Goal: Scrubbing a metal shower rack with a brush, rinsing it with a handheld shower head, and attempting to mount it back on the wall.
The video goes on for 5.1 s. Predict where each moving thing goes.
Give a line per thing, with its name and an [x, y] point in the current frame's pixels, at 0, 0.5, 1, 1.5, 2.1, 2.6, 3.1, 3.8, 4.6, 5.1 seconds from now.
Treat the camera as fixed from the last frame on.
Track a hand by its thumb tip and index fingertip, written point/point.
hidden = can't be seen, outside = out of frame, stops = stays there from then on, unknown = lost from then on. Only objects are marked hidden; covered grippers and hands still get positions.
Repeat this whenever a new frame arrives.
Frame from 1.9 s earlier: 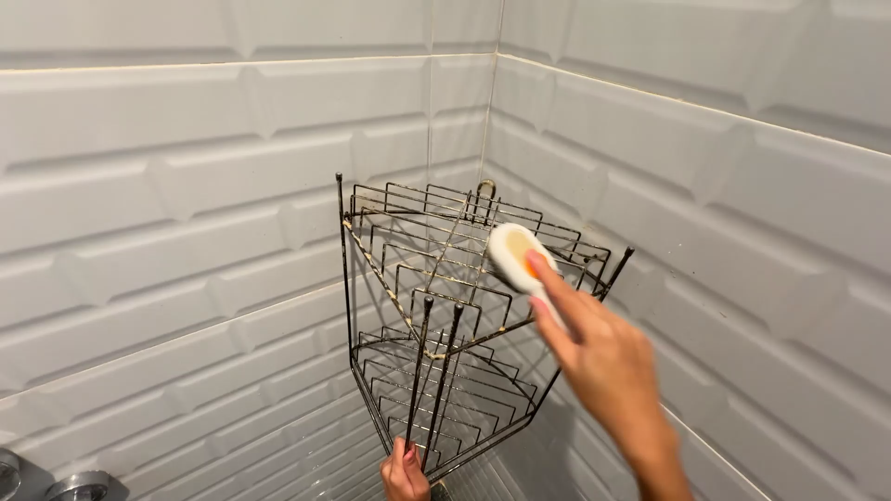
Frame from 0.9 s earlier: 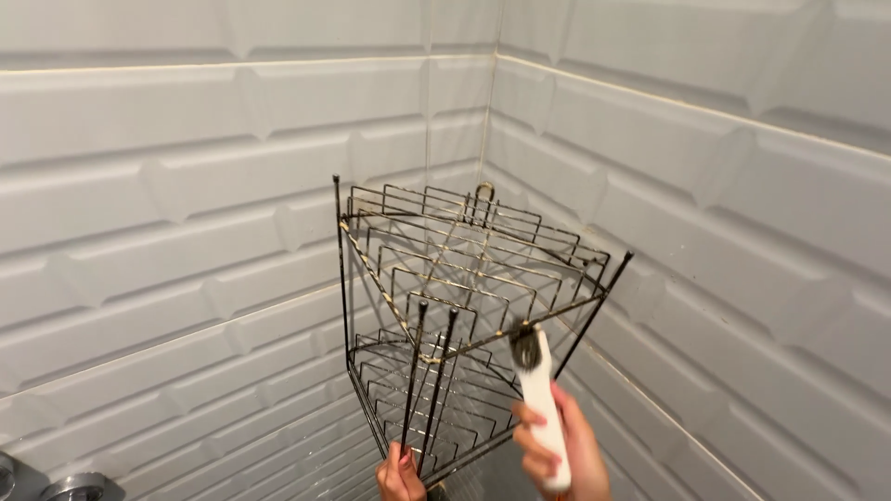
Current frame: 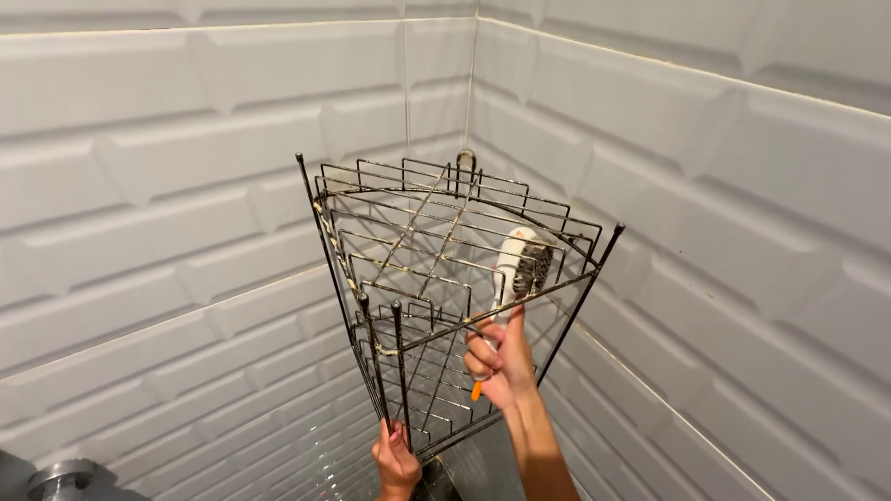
black wire corner shower rack: [437, 295] [442, 294] [457, 293] [448, 302] [451, 299] [448, 297] stops
white scrub brush with orange button: [510, 292] [478, 314] [562, 360] [552, 314] [572, 299] [537, 316] [536, 319] [580, 307] [594, 301] [458, 377]
left hand: [393, 433]/[403, 428] [402, 432]/[413, 437] [410, 427]/[416, 439] [405, 431]/[418, 434] [410, 429]/[418, 438] stops
right hand: [522, 302]/[495, 336] [495, 313]/[460, 328] [563, 384]/[589, 351] [541, 340]/[578, 316] [567, 327]/[601, 298] [532, 346]/[561, 315] [525, 348]/[553, 323] [567, 330]/[604, 306] [576, 320]/[618, 299] [441, 407]/[475, 378]

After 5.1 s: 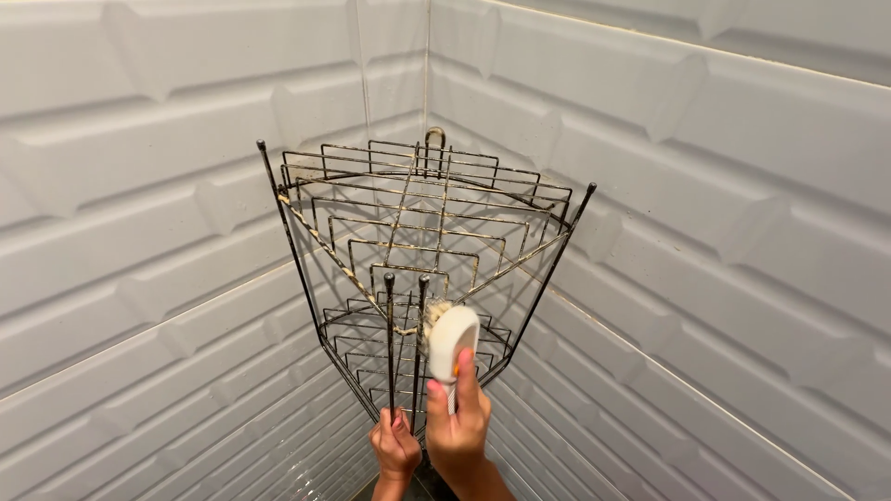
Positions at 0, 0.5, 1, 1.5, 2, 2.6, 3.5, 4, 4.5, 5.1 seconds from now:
black wire corner shower rack: [415, 276] [418, 275] [416, 277] [426, 277] [418, 273] [416, 277] [417, 276] [413, 275] [432, 273] [438, 272]
white scrub brush with orange button: [450, 356] [544, 292] [475, 327] [591, 262] [583, 280] [595, 271] [545, 315] [552, 309] [479, 339] [436, 366]
right hand: [436, 388]/[467, 354] [526, 315]/[567, 286] [473, 349]/[492, 331] [569, 281]/[608, 265] [561, 299]/[597, 281] [572, 291]/[616, 272] [528, 330]/[557, 306] [531, 325]/[562, 302] [477, 370]/[482, 362] [428, 396]/[424, 393]

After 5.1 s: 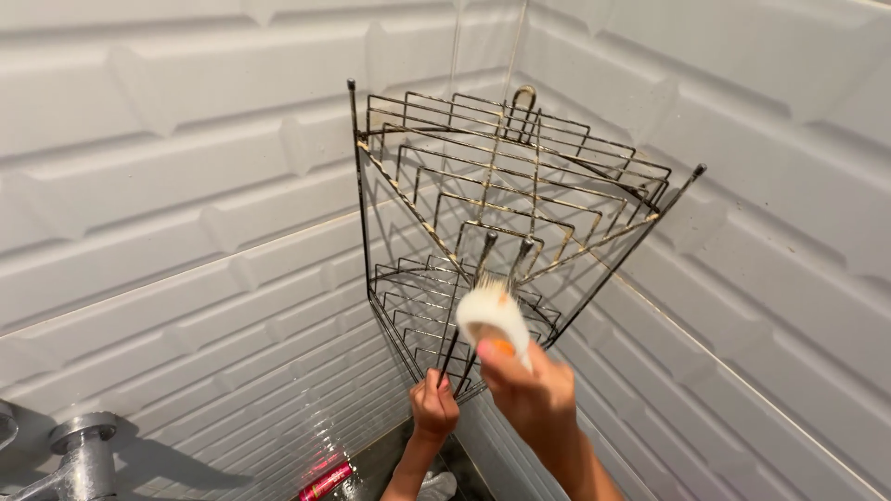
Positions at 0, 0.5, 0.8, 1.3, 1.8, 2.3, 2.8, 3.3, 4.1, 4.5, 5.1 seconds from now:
black wire corner shower rack: [491, 241] [482, 248] [481, 248] [490, 248] [482, 241] [481, 249] [476, 255] [471, 262] [478, 254] stops
white scrub brush with orange button: [498, 331] [502, 303] [467, 379] [458, 414] [442, 418] [456, 395] [467, 354] [480, 309] [449, 396] [428, 284] [412, 256]
left hand: [440, 380]/[445, 388] [432, 393]/[429, 373] [445, 406]/[429, 378] [433, 419]/[425, 399] [428, 427]/[417, 399] [419, 431]/[418, 401] [425, 441]/[417, 395] [425, 454]/[410, 398] [424, 447]/[410, 394] [424, 424]/[418, 407] [414, 421]/[419, 390]
right hand: [485, 359]/[486, 355] [486, 345]/[486, 312] [471, 418]/[457, 387] [489, 443]/[449, 421] [465, 445]/[436, 424] [473, 429]/[452, 403] [474, 386]/[474, 349] [486, 350]/[495, 296] [473, 428]/[454, 389] [416, 337]/[423, 256] [406, 313]/[396, 230]

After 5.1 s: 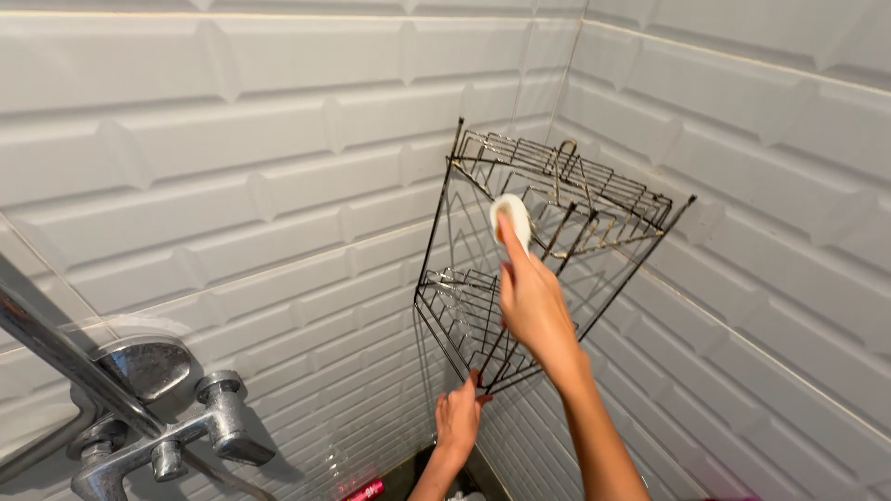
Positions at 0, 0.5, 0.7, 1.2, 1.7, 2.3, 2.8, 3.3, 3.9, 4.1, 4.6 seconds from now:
white scrub brush with orange button: [512, 231] [515, 234] [491, 216] [485, 216] [499, 220] [484, 206] [485, 206] [493, 217] [495, 196] [490, 219] [730, 220]
left hand: [472, 403]/[476, 376] [475, 404]/[475, 380] [475, 403]/[474, 380] [476, 401]/[473, 381] [480, 399]/[471, 386] [477, 400]/[472, 382] [478, 399]/[473, 388] [476, 405]/[475, 383] [484, 401]/[472, 387] [476, 405]/[477, 379] [433, 355]/[438, 358]
right hand: [508, 270]/[501, 214] [511, 275]/[494, 231] [488, 252]/[469, 214] [484, 250]/[457, 229] [504, 257]/[474, 248] [483, 235]/[464, 240] [489, 241]/[467, 245] [487, 249]/[467, 250] [491, 231]/[472, 229] [490, 249]/[473, 255] [687, 224]/[704, 205]

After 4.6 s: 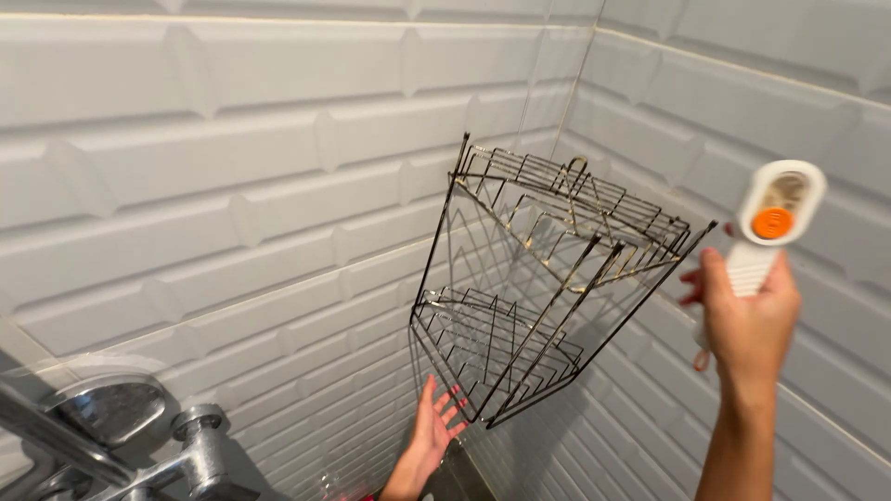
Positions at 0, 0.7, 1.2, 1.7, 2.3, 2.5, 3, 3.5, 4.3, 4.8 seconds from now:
black wire corner shower rack: [536, 281] [527, 274] [567, 298] [578, 328] [554, 282] [530, 289] [536, 312] [496, 383] outside outside
white scrub brush with orange button: [759, 248] [629, 197] [809, 403] [780, 490] [571, 458] [537, 458] [501, 456] outside outside outside
left hand: [430, 379]/[435, 379] [427, 358]/[434, 350] [377, 297]/[393, 308] [459, 221]/[446, 253] [663, 252]/[615, 245] [652, 245]/[602, 255] [654, 289]/[618, 302] [580, 350]/[544, 360] [410, 456]/[394, 497] outside
right hand: [711, 251]/[729, 230] [601, 217]/[607, 184] [889, 362]/[878, 338] [737, 475]/[748, 474] [564, 446]/[560, 420] [532, 445]/[520, 418] [493, 452]/[479, 428] outside outside outside

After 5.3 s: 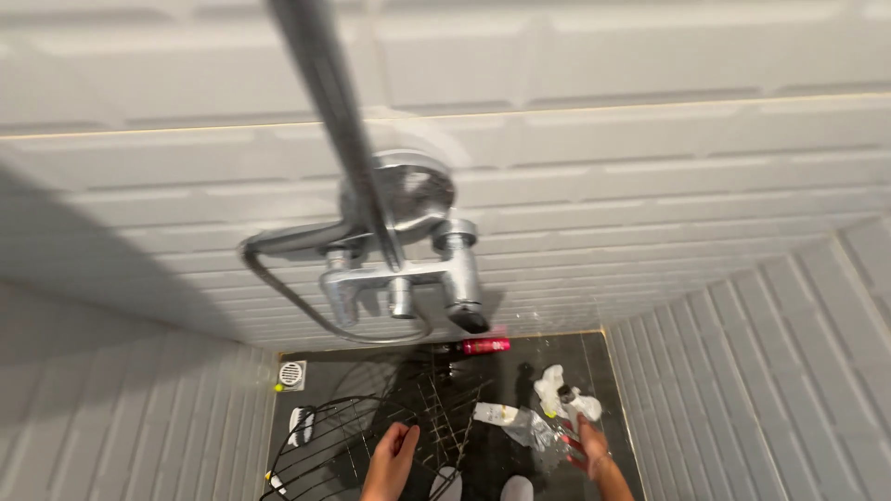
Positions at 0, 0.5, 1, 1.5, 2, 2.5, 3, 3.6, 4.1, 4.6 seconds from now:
black wire corner shower rack: [376, 438] [347, 459] [322, 460] [309, 454] [281, 482] [321, 472] [366, 453] [485, 432] [559, 421] [549, 405]
white scrub brush with orange button: [567, 404] [486, 371] stops
chrome handheld shower head: [398, 198] [398, 198] [398, 198] [347, 167] [270, 325] [548, 327] [524, 354] outside outside outside
left hand: [415, 425]/[406, 448] [368, 429]/[364, 457] [348, 430]/[337, 458] [338, 438]/[324, 459] [313, 461]/[294, 445] [338, 476]/[330, 465] [388, 457]/[392, 439] [496, 420]/[500, 410] [574, 420]/[580, 416] [566, 412]/[555, 392]
right hand: [579, 411]/[571, 417] [530, 350]/[524, 343] [318, 227]/[331, 238] [281, 207]/[290, 213] [266, 372]/[299, 357] [486, 354]/[489, 365] [496, 377]/[484, 363] outside outside outside

